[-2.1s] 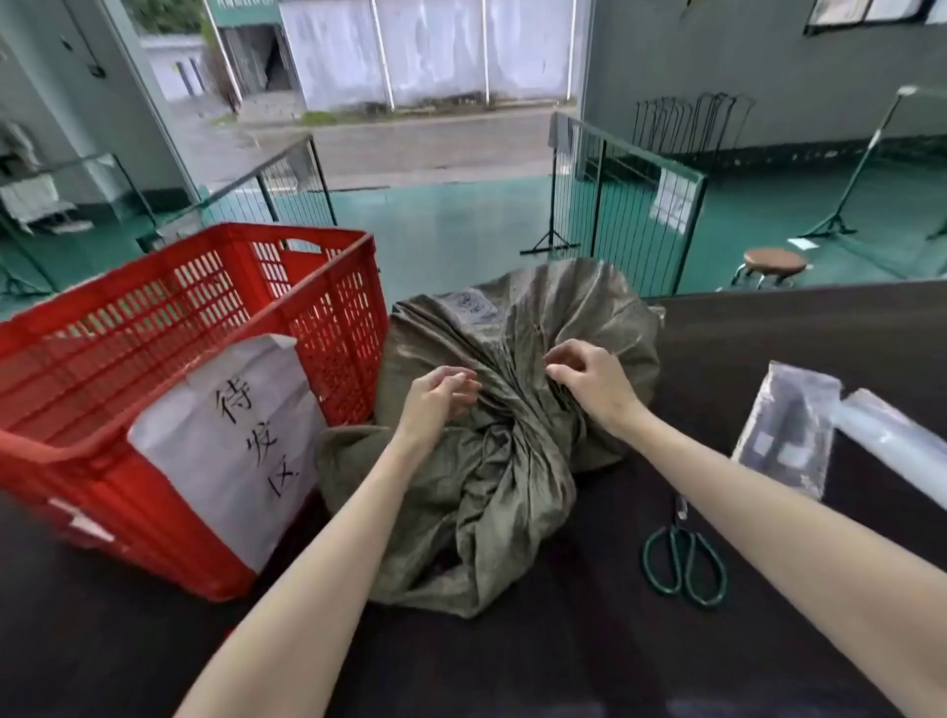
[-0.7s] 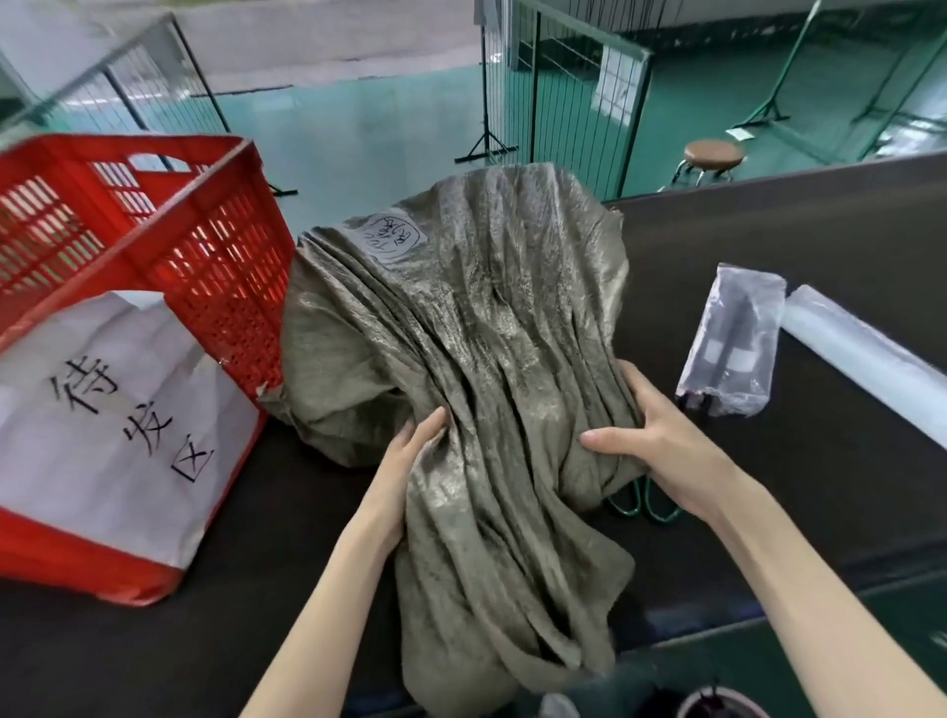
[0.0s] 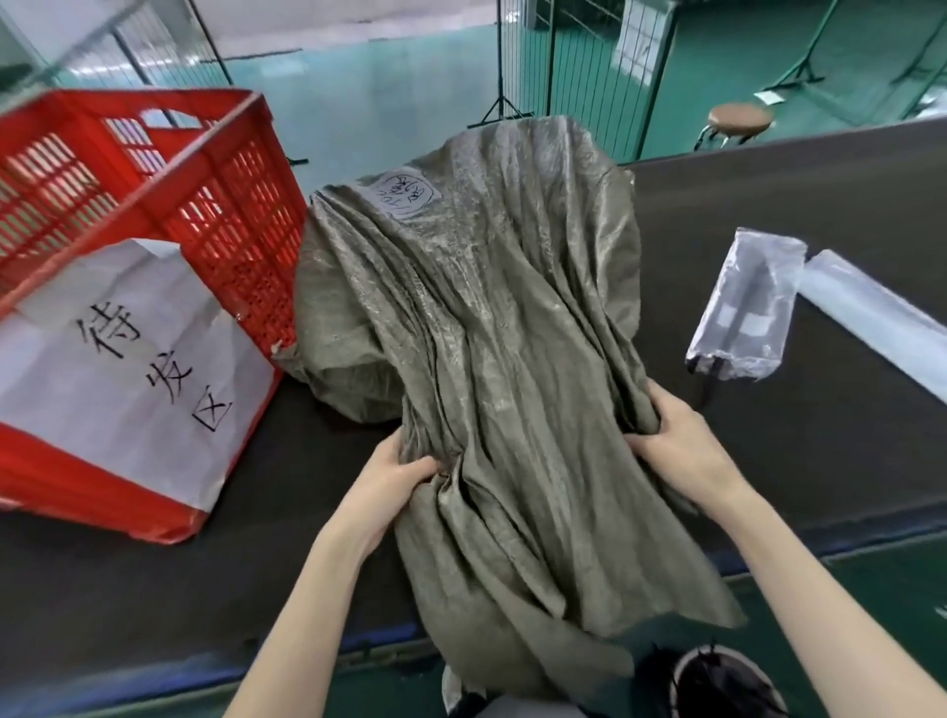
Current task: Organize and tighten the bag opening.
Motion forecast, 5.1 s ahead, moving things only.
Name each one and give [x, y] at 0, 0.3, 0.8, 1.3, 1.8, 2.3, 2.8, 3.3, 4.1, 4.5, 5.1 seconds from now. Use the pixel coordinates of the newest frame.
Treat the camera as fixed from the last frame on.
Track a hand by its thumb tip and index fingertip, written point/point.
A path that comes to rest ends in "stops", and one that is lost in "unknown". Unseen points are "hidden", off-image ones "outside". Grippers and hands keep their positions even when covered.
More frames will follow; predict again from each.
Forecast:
gray-green woven sack: [496, 370] [506, 359] [490, 338] [488, 333] [490, 326] [490, 333] [500, 334] [501, 337] [500, 337] [500, 337] [501, 345]
black zip tie: hidden hidden hidden hidden hidden hidden hidden hidden [709, 384] [703, 394] [667, 386]
left hand: [453, 466]/[452, 423] [447, 335]/[477, 340] [510, 374]/[520, 384] [504, 383]/[531, 390] [548, 362]/[557, 374] [549, 367]/[544, 405] [540, 374]/[526, 381] [541, 362]/[538, 357] [545, 365]/[528, 347] [543, 369]/[536, 354] [545, 378]/[538, 361]
right hand: [619, 445]/[606, 387] [620, 400]/[636, 332] [535, 438]/[517, 400] [517, 438]/[506, 421] [505, 457]/[487, 440] [498, 475]/[484, 460] [538, 475]/[521, 455] [631, 393]/[623, 386] [710, 407]/[699, 397] [693, 404]/[681, 400] [616, 414]/[607, 410]

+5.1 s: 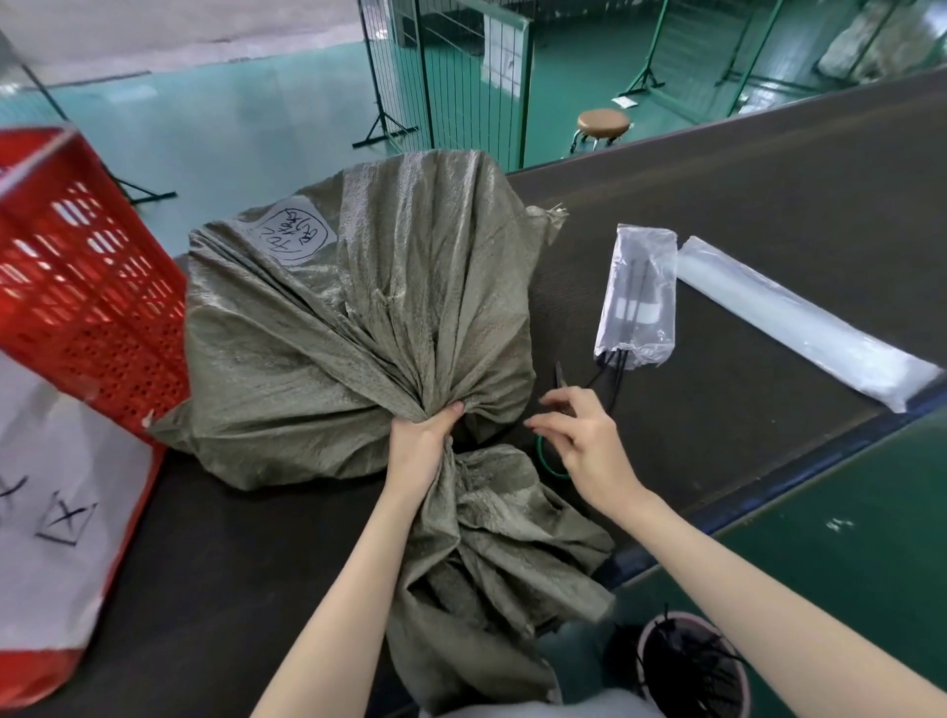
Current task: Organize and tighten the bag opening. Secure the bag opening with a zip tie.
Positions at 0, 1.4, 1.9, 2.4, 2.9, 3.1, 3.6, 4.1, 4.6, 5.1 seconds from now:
gray-green woven sack: [411, 378] [418, 392] [418, 392] [418, 392] [418, 392] [418, 392] [419, 396] [427, 396] [422, 393] [414, 396]
black zip tie: [580, 391] [455, 452] [434, 457] [464, 418] [576, 449] [624, 450] [538, 417] [563, 435] [571, 442] [329, 459]
left hand: [463, 404]/[453, 387] [414, 430]/[418, 446] [313, 445]/[322, 447] [373, 452]/[350, 419] [371, 478]/[375, 467] [368, 479]/[381, 470] [388, 473]/[417, 481] [403, 482]/[433, 494] [388, 514]/[408, 495] [252, 480]/[280, 471]
right hand: [538, 427]/[529, 425] [481, 461]/[485, 469] [523, 454]/[517, 461] [536, 445]/[534, 451] [615, 463]/[606, 461] [576, 454]/[565, 450] [495, 439]/[491, 444] [484, 443]/[488, 426] [495, 449]/[507, 445] [524, 407]/[535, 415]

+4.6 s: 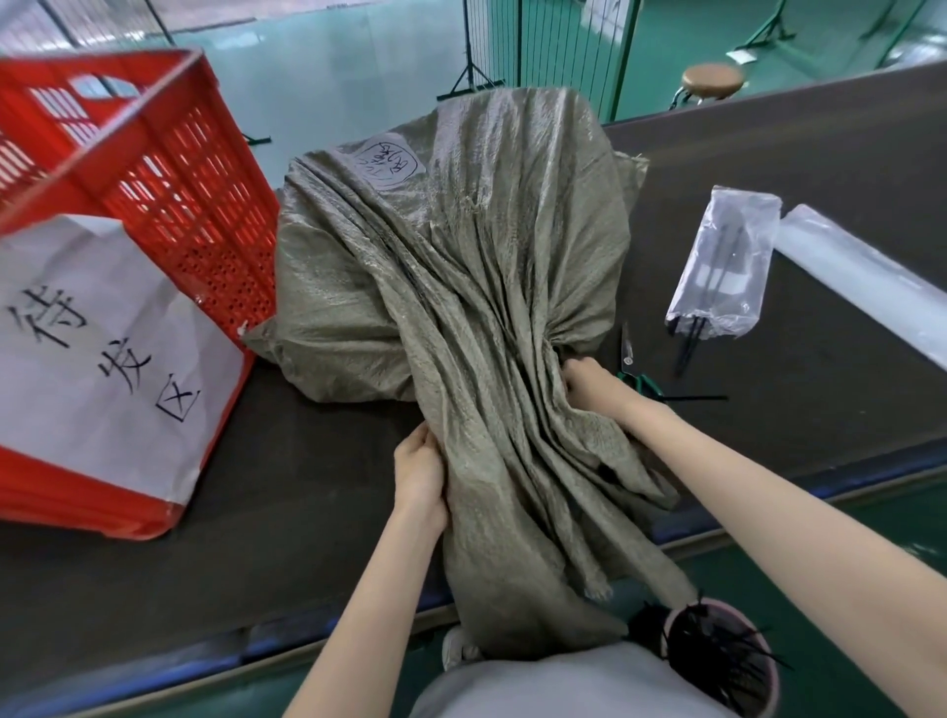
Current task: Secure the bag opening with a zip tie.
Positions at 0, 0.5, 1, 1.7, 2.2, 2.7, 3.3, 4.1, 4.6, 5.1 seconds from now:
gray-green woven sack: [485, 329] [478, 329] [478, 329] [473, 310] [475, 268] [456, 237] stops
black zip tie: [629, 397] [394, 378] [388, 332] [387, 296] [420, 224] [408, 199] [423, 201] [437, 207] [418, 215] [419, 205]
left hand: [441, 437]/[462, 423] [326, 385]/[350, 381] [349, 321]/[361, 314] [350, 265]/[358, 278] [396, 189]/[413, 203] [399, 168]/[399, 181] [420, 125]/[418, 132] [417, 165]/[432, 169] [404, 155]/[422, 170] [405, 166]/[418, 188]
right hand: [549, 395]/[562, 394] [585, 356]/[595, 365] [590, 333]/[597, 348] [581, 251]/[594, 262] [541, 187]/[540, 187] [462, 150]/[466, 153] [451, 182]/[452, 183] [440, 213]/[438, 206] [462, 191]/[460, 188] [467, 179]/[460, 176]

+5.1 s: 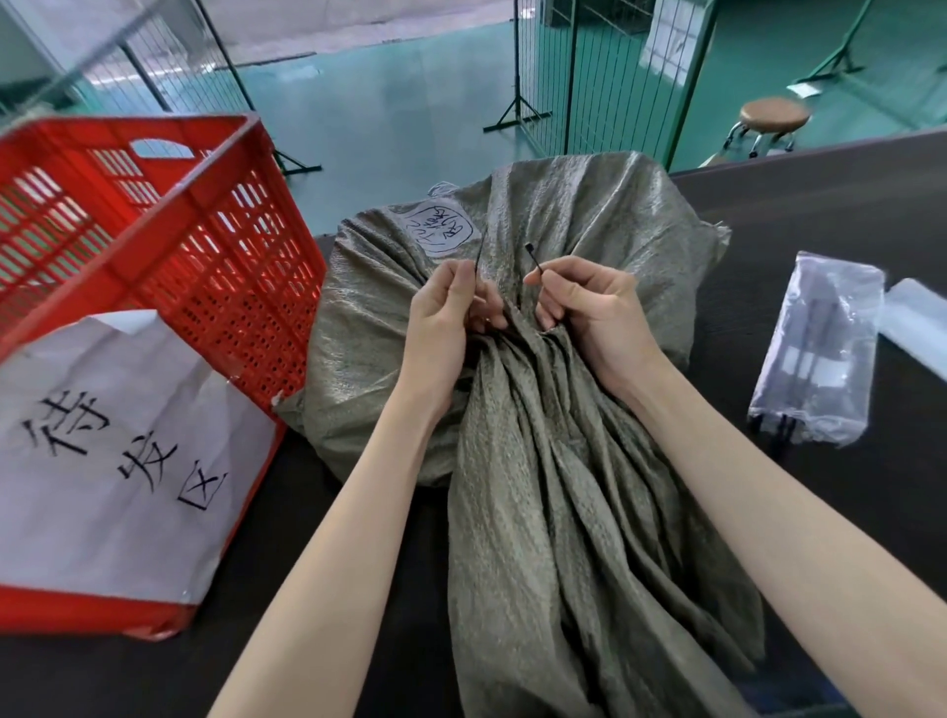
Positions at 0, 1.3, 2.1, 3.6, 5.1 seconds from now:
gray-green woven sack: [518, 340] [514, 353] [508, 360] [515, 359] [516, 362]
black zip tie: [482, 308] [492, 317] [489, 315] [516, 340] [521, 326]
left hand: [468, 264]/[483, 291] [476, 309]/[487, 334] [471, 309]/[484, 334] [492, 328]/[496, 329] [515, 345]/[518, 338]
right hand: [539, 280]/[533, 280] [529, 285]/[520, 289] [517, 300]/[506, 306] [488, 297]/[527, 319] [528, 224]/[566, 280]

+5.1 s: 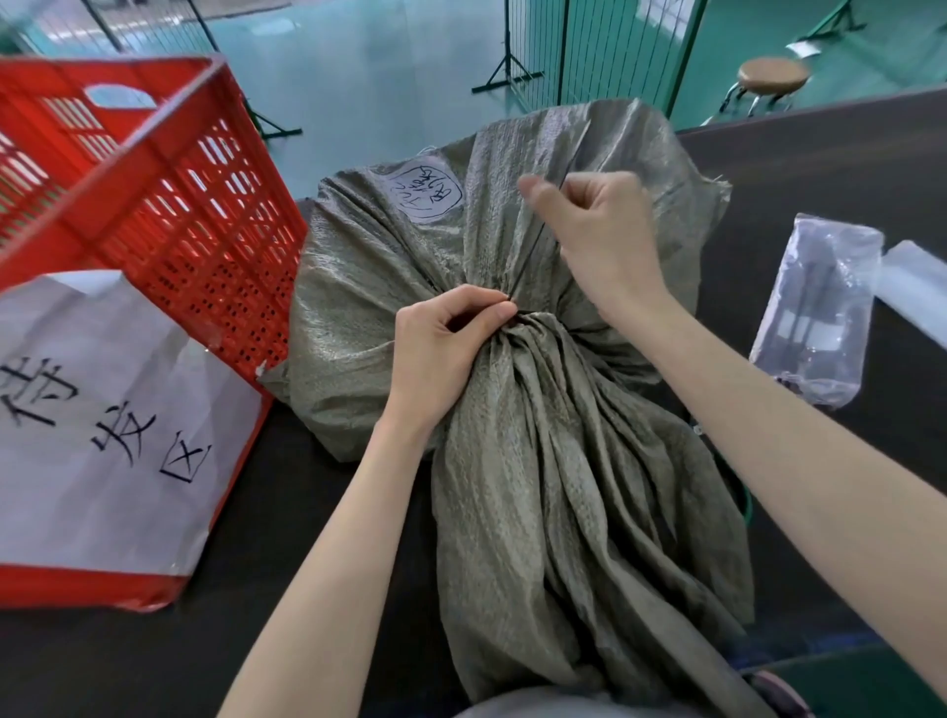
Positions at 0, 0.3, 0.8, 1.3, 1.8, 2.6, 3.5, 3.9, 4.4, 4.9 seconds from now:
black zip tie: [515, 284] [534, 258] [539, 241] [540, 242] [500, 259] [527, 235] [464, 261] [418, 334] [458, 401] [485, 426]
green-handled scissors: [725, 474] [725, 474] [725, 474] [725, 474] [725, 474] [725, 474] [725, 474] [725, 474] [725, 474] [709, 459]
left hand: [508, 306]/[512, 298] [501, 315]/[499, 317] [498, 328]/[484, 336] [492, 339]/[485, 345] [493, 340]/[486, 348] [495, 333]/[487, 346] [495, 320]/[493, 319] [440, 312]/[476, 353] [451, 367]/[479, 431] [490, 393]/[521, 444]
right hand: [523, 170]/[563, 233] [507, 248]/[547, 287] [535, 191]/[569, 235] [547, 196]/[587, 233] [471, 215]/[526, 267] [469, 255]/[523, 286] [550, 280]/[566, 327] [649, 340]/[660, 376] [698, 422]/[711, 417] [697, 484]/[727, 474]

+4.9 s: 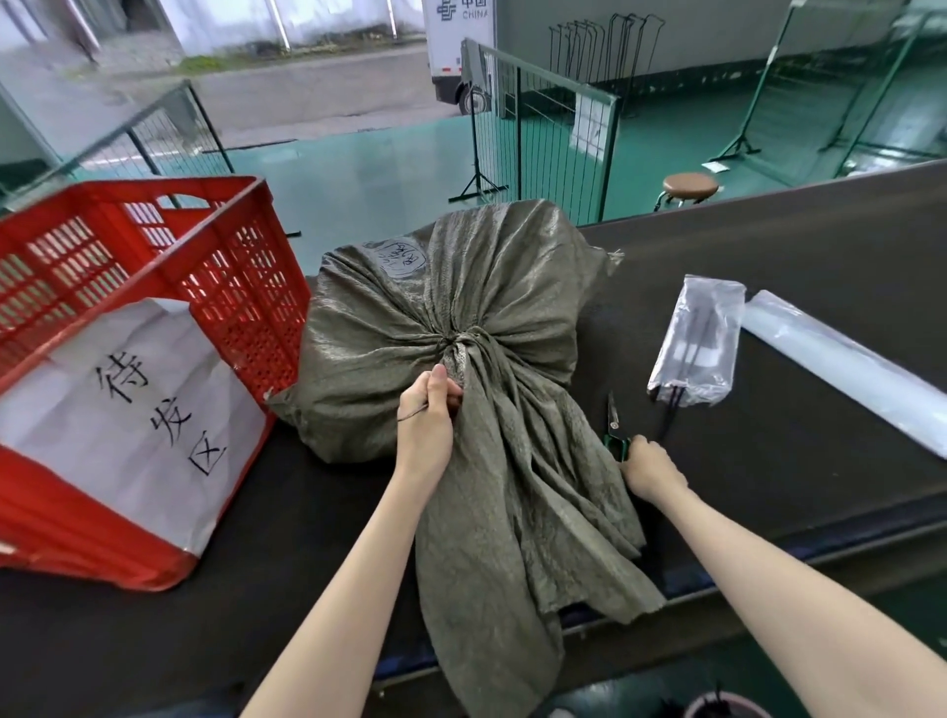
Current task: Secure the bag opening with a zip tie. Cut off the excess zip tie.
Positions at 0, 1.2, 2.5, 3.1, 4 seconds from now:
black zip tie: [434, 388] [409, 372] [387, 327] [383, 328] [381, 344]
green-handled scissors: [617, 440] [627, 333] [490, 381] [488, 377] [468, 376]
left hand: [437, 367]/[457, 397] [421, 355]/[446, 351] [379, 315]/[395, 306] [368, 317]/[385, 308] [374, 336]/[390, 328]
right hand: [610, 461]/[635, 454] [586, 350]/[603, 356] [490, 338]/[459, 425] [497, 331]/[461, 424] [474, 332]/[455, 409]

